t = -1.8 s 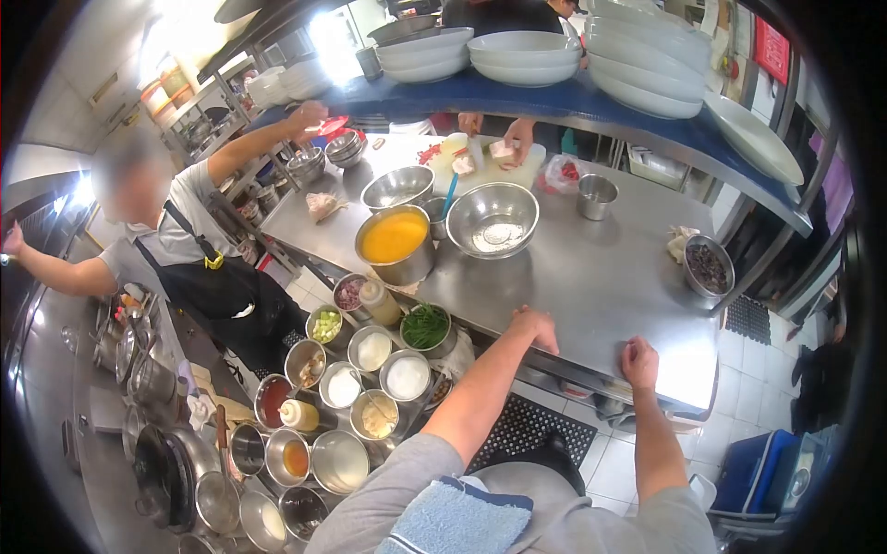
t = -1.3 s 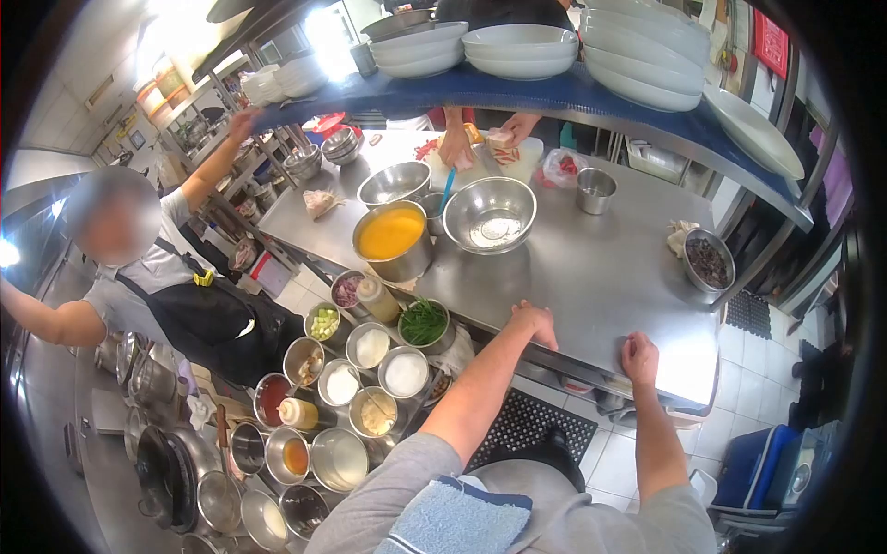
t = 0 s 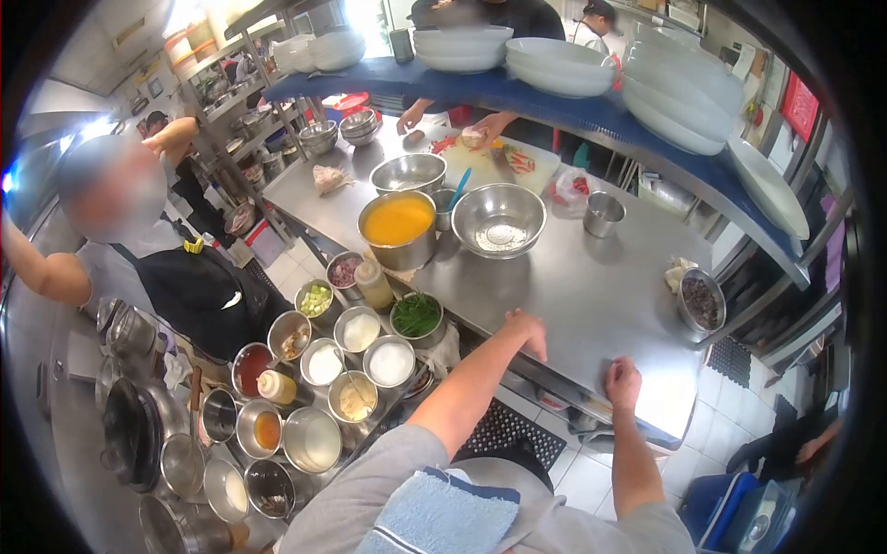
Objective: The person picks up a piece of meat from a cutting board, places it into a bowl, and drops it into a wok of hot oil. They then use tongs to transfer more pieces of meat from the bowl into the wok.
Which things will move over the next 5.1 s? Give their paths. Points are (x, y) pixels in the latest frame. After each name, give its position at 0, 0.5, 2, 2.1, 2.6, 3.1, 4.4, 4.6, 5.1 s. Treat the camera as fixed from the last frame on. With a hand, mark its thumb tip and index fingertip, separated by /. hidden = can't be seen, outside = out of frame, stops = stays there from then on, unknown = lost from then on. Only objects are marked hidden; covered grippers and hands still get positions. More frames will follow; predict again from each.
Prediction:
small steel bowl: hidden hidden (579, 128) (579, 128) (579, 128) (672, 270) (599, 280) stops
thick pale piece of meat: hidden hidden hidden hidden (643, 263) (643, 263) (605, 280) (608, 273) (606, 207)
left hand: (542, 360)/(538, 324) (543, 360)/(538, 329) (540, 362)/(537, 319) (544, 365)/(538, 322) (554, 353)/(537, 334) (540, 350)/(527, 323) (550, 345)/(536, 327) stops
right hand: (617, 365)/(618, 364) (617, 365)/(619, 365) (617, 366)/(618, 367) (618, 367)/(619, 367) (634, 353)/(634, 349) (647, 286)/(648, 290) (613, 292)/(612, 287) (613, 281)/(616, 276) (619, 206)/(620, 219)

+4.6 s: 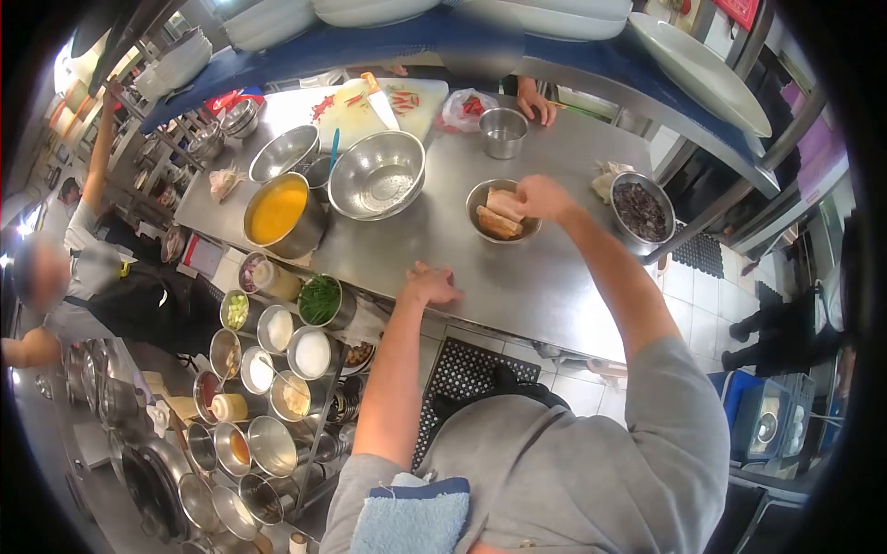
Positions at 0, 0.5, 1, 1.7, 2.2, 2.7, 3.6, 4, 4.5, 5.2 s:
small steel bowl: (502, 211) (502, 211) (502, 211) (504, 217) (411, 341) outside outside outside outside outside
thick pale piece of meat: (506, 205) (485, 130) (452, 124) hidden hidden hidden hidden hidden hidden hidden
slab of pork belly: (500, 220) (500, 220) (500, 220) (501, 227) (426, 326) (330, 529) outside outside stops
browned strip of pork belly: (493, 227) (493, 227) (493, 227) (493, 227) (493, 227) (493, 227) (493, 227) (493, 227) outside outside
left hand: (463, 298)/(447, 271) (459, 299)/(444, 279) (460, 296)/(450, 274) (493, 238)/(490, 243) (404, 373)/(402, 382) outside outside outside outside outside
right hand: (520, 209)/(524, 202) (508, 123)/(513, 138) (476, 117)/(484, 130) (506, 210)/(494, 211) (447, 315)/(437, 317) (312, 546)/(305, 547) outside outside outside outside

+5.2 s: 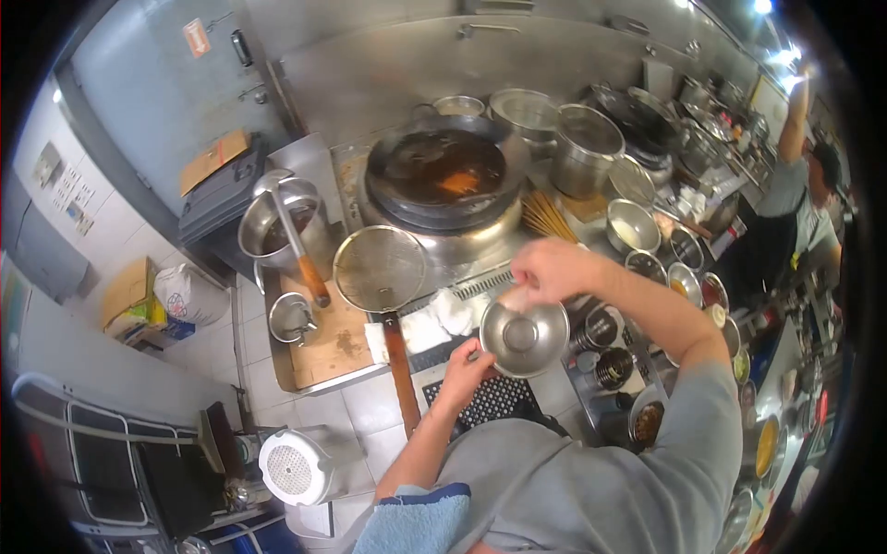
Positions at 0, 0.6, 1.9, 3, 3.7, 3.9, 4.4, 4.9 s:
small steel bowl: (524, 332) (494, 361) outside stops
browned strip of pork belly: (518, 296) (411, 196) hidden hidden hidden hidden hidden hidden
left hand: (495, 353)/(491, 356) (464, 387)/(455, 392) (681, 512)/(673, 520) (569, 322)/(570, 311) (564, 318)/(569, 305) (564, 319)/(569, 306) (541, 403)/(535, 397) (593, 384)/(582, 393)
right hand: (532, 293)/(533, 281) (389, 173)/(389, 167) (614, 475)/(624, 473) (666, 486)/(671, 487) (630, 519)/(641, 514) (654, 512)/(663, 508) (674, 513)/(677, 513) (682, 507)/(679, 506)

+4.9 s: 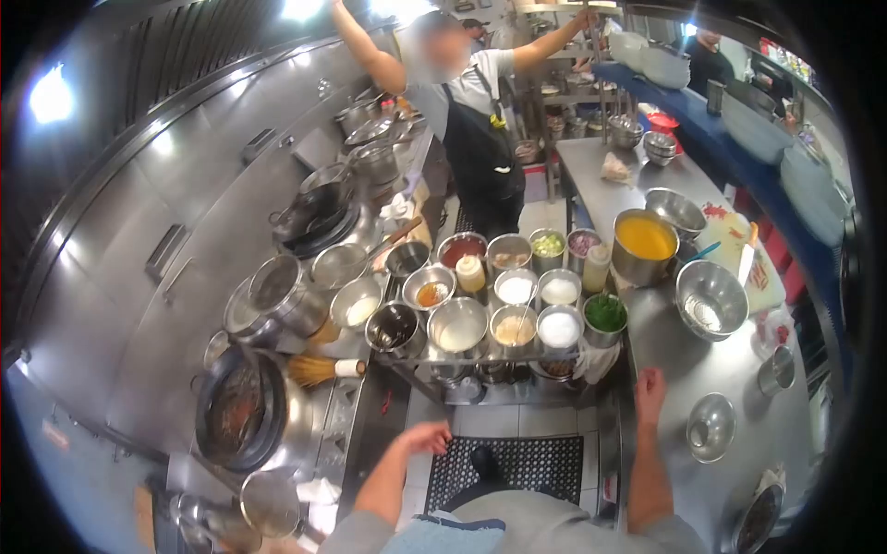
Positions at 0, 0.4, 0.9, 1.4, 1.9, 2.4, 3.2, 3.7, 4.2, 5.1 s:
wire mesh strainer with metal handle: (274, 281) (274, 281) (274, 281) (222, 301) (215, 419) (228, 429) (227, 417) (225, 412) (233, 420) (239, 411)
left hand: (445, 426)/(448, 438) (328, 319)/(344, 318) (302, 274)/(321, 276) (226, 386)/(227, 384) (189, 512)/(179, 500) (197, 502)/(190, 490) (194, 460)/(191, 455) (238, 459)/(235, 458) (242, 475)/(238, 471) (261, 456)/(250, 448)

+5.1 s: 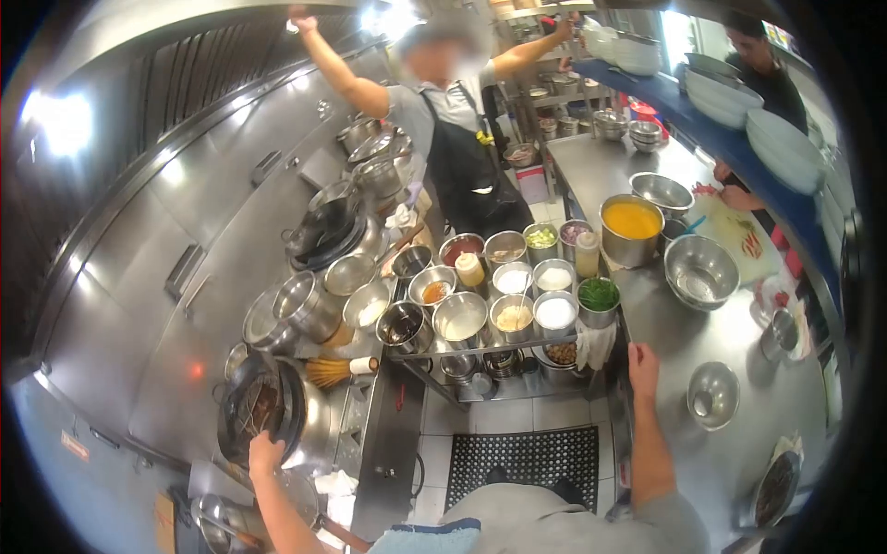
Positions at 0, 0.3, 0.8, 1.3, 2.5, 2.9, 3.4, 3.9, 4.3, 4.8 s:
wire mesh strainer with metal handle: (259, 402) (322, 424) stops
left hand: (280, 443)/(269, 437) (350, 447)/(354, 433) (412, 438)/(416, 428) (542, 413)/(556, 407) (671, 374)/(662, 350) stops
right hand: (632, 346)/(634, 350) (605, 360)/(611, 356) (588, 339)/(587, 342) (648, 419)/(665, 401) unknown

